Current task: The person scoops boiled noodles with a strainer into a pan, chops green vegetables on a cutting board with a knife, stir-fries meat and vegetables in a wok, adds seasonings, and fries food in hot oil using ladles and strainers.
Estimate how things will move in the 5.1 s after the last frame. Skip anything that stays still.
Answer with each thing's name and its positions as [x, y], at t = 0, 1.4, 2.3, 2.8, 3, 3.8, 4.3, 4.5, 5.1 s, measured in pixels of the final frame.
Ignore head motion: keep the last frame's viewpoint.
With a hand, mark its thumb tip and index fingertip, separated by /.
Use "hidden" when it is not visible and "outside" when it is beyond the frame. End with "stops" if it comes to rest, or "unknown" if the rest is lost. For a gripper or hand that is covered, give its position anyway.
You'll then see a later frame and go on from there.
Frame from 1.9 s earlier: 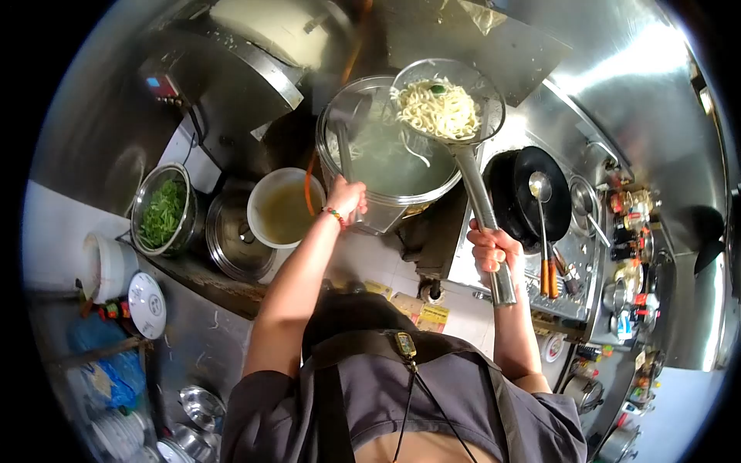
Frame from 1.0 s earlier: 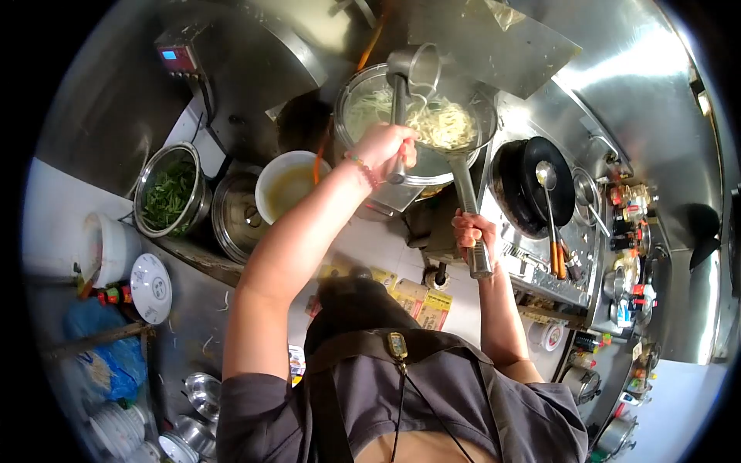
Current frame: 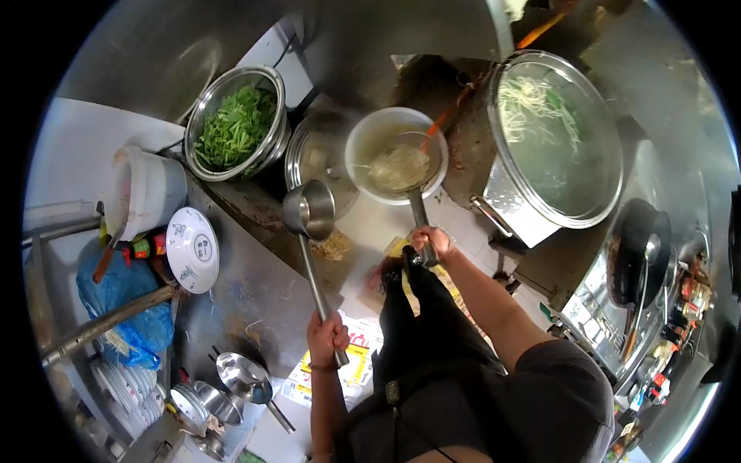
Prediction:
long-handled mesh strainer: [406, 163] [410, 152] [447, 196] [711, 287] [723, 261] [700, 229] [679, 210] [668, 219] [712, 228]
deep all-steel ladle: [309, 210] [349, 210] [408, 237] [601, 289] [635, 229] [615, 108] [631, 94] [644, 104] [605, 145]
portion of boiled noodles: [399, 168] [410, 147] [436, 200] [723, 331] [731, 280] [706, 244] [696, 231] [689, 241] hidden
left hand: [335, 318]/[331, 319] [341, 307]/[340, 320] [403, 251]/[396, 260] [581, 301]/[591, 312] [627, 242]/[623, 252] [564, 166]/[559, 160] [577, 159]/[570, 155] [576, 172]/[570, 162] [573, 188]/[564, 194]
right hand: [416, 230]/[423, 237] [434, 265]/[435, 258] [499, 366]/[495, 357] [642, 410]/[640, 403] [654, 380]/[651, 373] [648, 338]/[648, 337] [630, 332]/[628, 326] [621, 345]/[618, 338] [645, 394]/[648, 378]

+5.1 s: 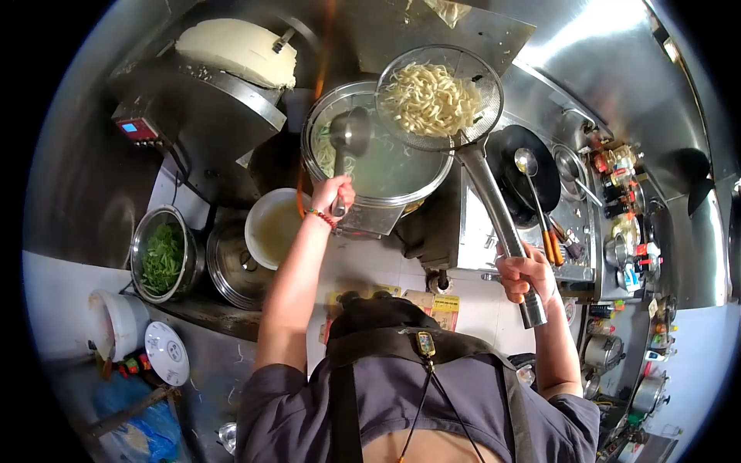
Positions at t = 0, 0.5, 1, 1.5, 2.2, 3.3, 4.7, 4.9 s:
long-handled mesh strainer: [440, 98] [420, 145] [406, 176] [398, 205] [251, 460] outside [264, 299] [279, 363]
deep all-steel ladle: [351, 132] [395, 79] [394, 121] [377, 205] outside outside [258, 294] hidden
portion of boiled noodles: [431, 100] [412, 153] [401, 183] [399, 249] outside outside [248, 449] [258, 438]
small steel pan with handle: [228, 438] [228, 438] [228, 438] [228, 438] [228, 438] [228, 438] [247, 444] [256, 427]
left hand: [348, 176]/[341, 184] [355, 191]/[346, 185] [341, 217]/[333, 205] [358, 286]/[352, 278] outside outside [289, 460]/[292, 457] [309, 449]/[303, 446]
right hand: [512, 262]/[507, 248] [474, 261]/[472, 260] [467, 273]/[457, 272] [470, 254]/[465, 257] [403, 454]/[391, 448] [349, 461]/[335, 457] [292, 304]/[294, 305] [280, 384]/[283, 384]

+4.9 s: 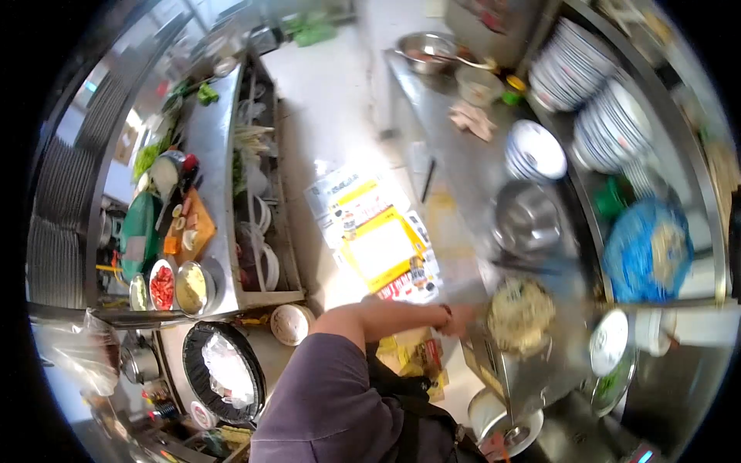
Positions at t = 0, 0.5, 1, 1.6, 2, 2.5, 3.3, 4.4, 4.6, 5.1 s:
portion of boiled noodles: [521, 315] [342, 159] [213, 61] [198, 60] [198, 69] [196, 62] [191, 62] [251, 263] [260, 286] [218, 314]
small steel pan with handle: [521, 317] [353, 169] [217, 69] [200, 68] [201, 75] [199, 67] [193, 65] [259, 266] [266, 286] [224, 312]
long sauce spoon: hidden hidden hidden [221, 33] [205, 45] [190, 33] [200, 30] hidden hidden hidden
left hand: [461, 334]/[466, 327] [286, 204]/[292, 199] [216, 78]/[215, 82] [206, 58]/[204, 60] [209, 63]/[206, 66] [204, 65]/[202, 67] [210, 61]/[208, 65] [246, 195]/[249, 202] [254, 222]/[258, 229] [216, 277]/[220, 282]
right hand: [505, 390]/[503, 392] [430, 272]/[430, 276] [262, 20]/[259, 18] [220, 34]/[221, 31] [207, 40]/[208, 42] [195, 17]/[196, 20] [215, 14]/[214, 16] [209, 328]/[214, 337] [222, 335]/[226, 339] [160, 335]/[158, 339]

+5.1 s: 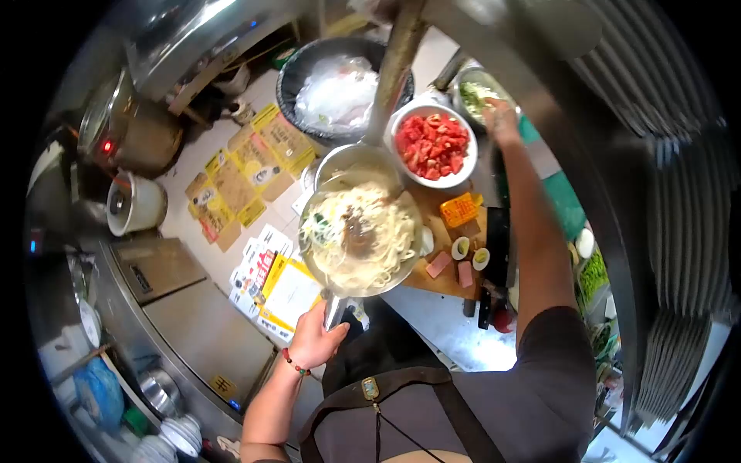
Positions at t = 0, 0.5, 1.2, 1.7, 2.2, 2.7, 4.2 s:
portion of boiled noodles: [360, 235] [394, 210] [393, 222] [395, 245] [395, 270] [377, 265] [375, 264]
small steel pan with handle: [360, 236] [397, 210] [394, 223] [396, 246] [393, 272] [377, 266] [376, 266]
boiled egg half: [461, 248] [461, 248] [461, 248] [461, 248] [461, 248] hidden [362, 292]
pink luncheon meat slice: [439, 264] [439, 264] [439, 264] hidden hidden hidden [419, 294]
left hand: [347, 326]/[339, 320] [364, 299]/[360, 288] [326, 309]/[326, 301] [327, 319]/[326, 304] [322, 327]/[326, 304] [323, 332]/[322, 312] [339, 344]/[338, 331]
right hand: [481, 113]/[483, 102] [455, 172]/[447, 152] [691, 367]/[703, 351] [692, 388]/[700, 373] [477, 249]/[482, 238] [451, 254]/[463, 237] [418, 304]/[431, 287]

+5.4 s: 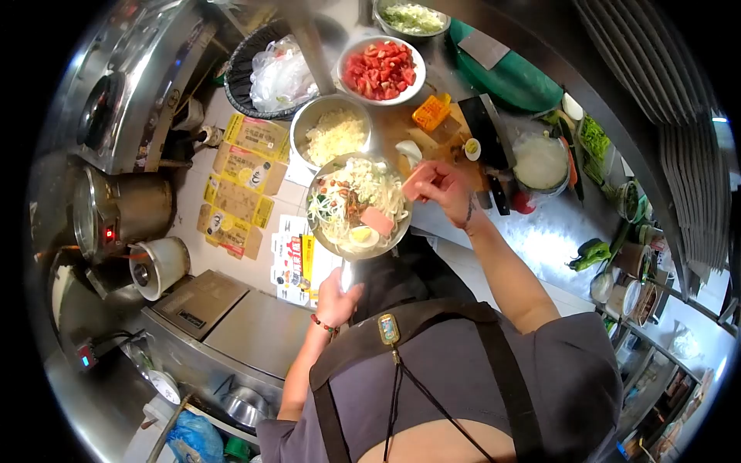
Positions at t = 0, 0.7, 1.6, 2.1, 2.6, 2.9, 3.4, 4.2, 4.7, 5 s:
portion of boiled noodles: [358, 203] [357, 199] [337, 221] [261, 286] [228, 403] [242, 435] [246, 438] [236, 431] [211, 385] [196, 385]
small steel pan with handle: [359, 206] [360, 203] [340, 223] [263, 287] [229, 403] [241, 435] [246, 438] [236, 431] [211, 385] [196, 385]
boiled egg half: [362, 236] [364, 233] [352, 259] [281, 310] [234, 409] [239, 439] [244, 446] [235, 440] [199, 381] hidden
pink luncheon meat slice: [376, 221] [378, 217] [358, 240] [269, 302] [220, 409] [229, 440] [236, 445] [225, 434] hidden hidden
pink luncheon meat slice: [416, 183] [393, 195] [365, 214] [254, 302] [201, 415] [215, 447] [224, 453] [207, 434] [180, 378] hidden
pink luncheon meat slice: hidden hidden [417, 175] [247, 331] [237, 436] [247, 460] [253, 462] [237, 455] hidden hidden
left hand: [360, 287]/[352, 279] [363, 284]/[356, 277] [366, 304]/[358, 298] [306, 349]/[301, 347] [252, 416]/[256, 416] [245, 437]/[250, 436] [253, 440]/[257, 440] [248, 441]/[250, 441] [210, 371]/[213, 373] [185, 372]/[188, 385]
right hand: [419, 184]/[413, 179] [406, 199]/[400, 200] [417, 170]/[428, 159] [214, 325]/[192, 322] [181, 412]/[173, 419] [227, 457]/[224, 453] [230, 450]/[233, 449] [187, 445]/[179, 444] [157, 174]/[162, 170] [93, 103]/[96, 112]

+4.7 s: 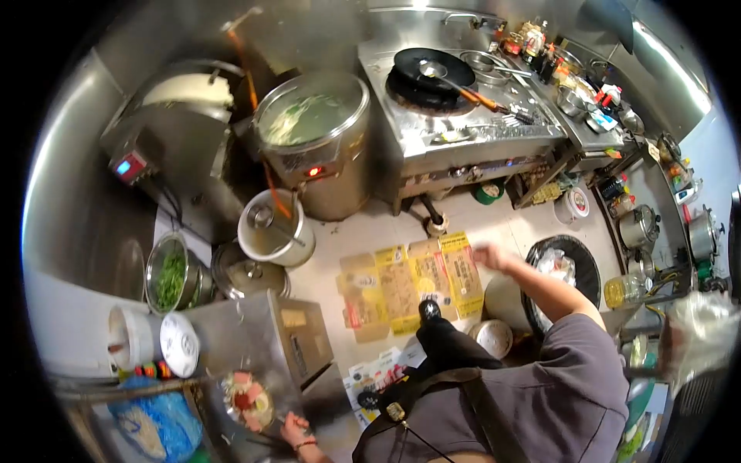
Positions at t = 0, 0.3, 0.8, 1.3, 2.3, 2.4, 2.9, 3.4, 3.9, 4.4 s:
portion of boiled noodles: [248, 400] [241, 393] [243, 396] [243, 396] [243, 396] [243, 396] [243, 396] [243, 396] [242, 394] [336, 451]
small steel pan with handle: [248, 400] [241, 393] [243, 396] [243, 396] [243, 396] [243, 396] [243, 396] [243, 396] [242, 394] [336, 451]
wok ladle with wooden handle: [433, 71] [433, 71] [435, 69] [428, 61] [223, 390] [223, 398] [203, 403] [194, 359] [402, 49] hidden
boiled egg half: [262, 405] hidden hidden hidden [257, 407] [257, 407] [257, 407] [257, 407] [301, 430] [354, 450]
pink luncheon meat slice: [242, 381] hidden hidden hidden hidden hidden hidden hidden hidden [311, 437]
pink luncheon meat slice: hidden hidden hidden hidden [251, 425] [251, 425] [251, 425] [251, 425] [300, 451] outside
left hand: [288, 413]/[292, 418] [273, 397]/[255, 405] [366, 332]/[352, 328] [425, 349]/[413, 353] [465, 436]/[461, 439] [475, 435]/[472, 437] [455, 438]/[449, 441] [388, 442]/[384, 437] [282, 400]/[287, 404] [390, 425]/[389, 425]
right hand: [471, 256]/[470, 254] [480, 92]/[468, 99] [483, 87]/[483, 96] [514, 76]/[508, 80] [313, 352]/[322, 357] [305, 373]/[316, 371] [288, 387]/[296, 382] [344, 309]/[343, 337] [503, 103]/[498, 108] [372, 198]/[370, 188]

